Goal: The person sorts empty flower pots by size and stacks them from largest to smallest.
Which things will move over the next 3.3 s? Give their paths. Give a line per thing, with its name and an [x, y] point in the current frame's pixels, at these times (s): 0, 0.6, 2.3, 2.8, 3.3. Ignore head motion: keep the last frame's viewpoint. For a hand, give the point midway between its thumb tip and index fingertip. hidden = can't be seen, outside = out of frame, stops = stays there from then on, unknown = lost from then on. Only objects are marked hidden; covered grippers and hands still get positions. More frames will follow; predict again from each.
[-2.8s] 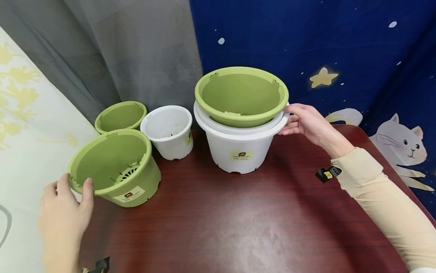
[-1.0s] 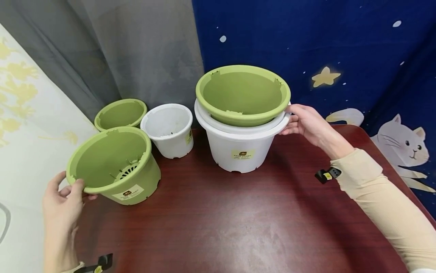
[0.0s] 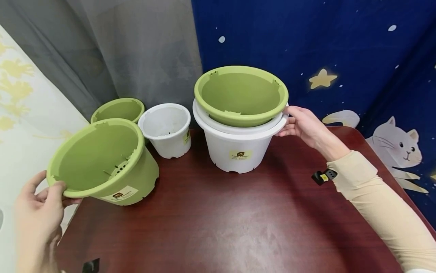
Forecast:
large green plastic flower pot: [105, 162] [98, 151] hidden hidden [113, 74]
left hand: [52, 176] [36, 166] unknown

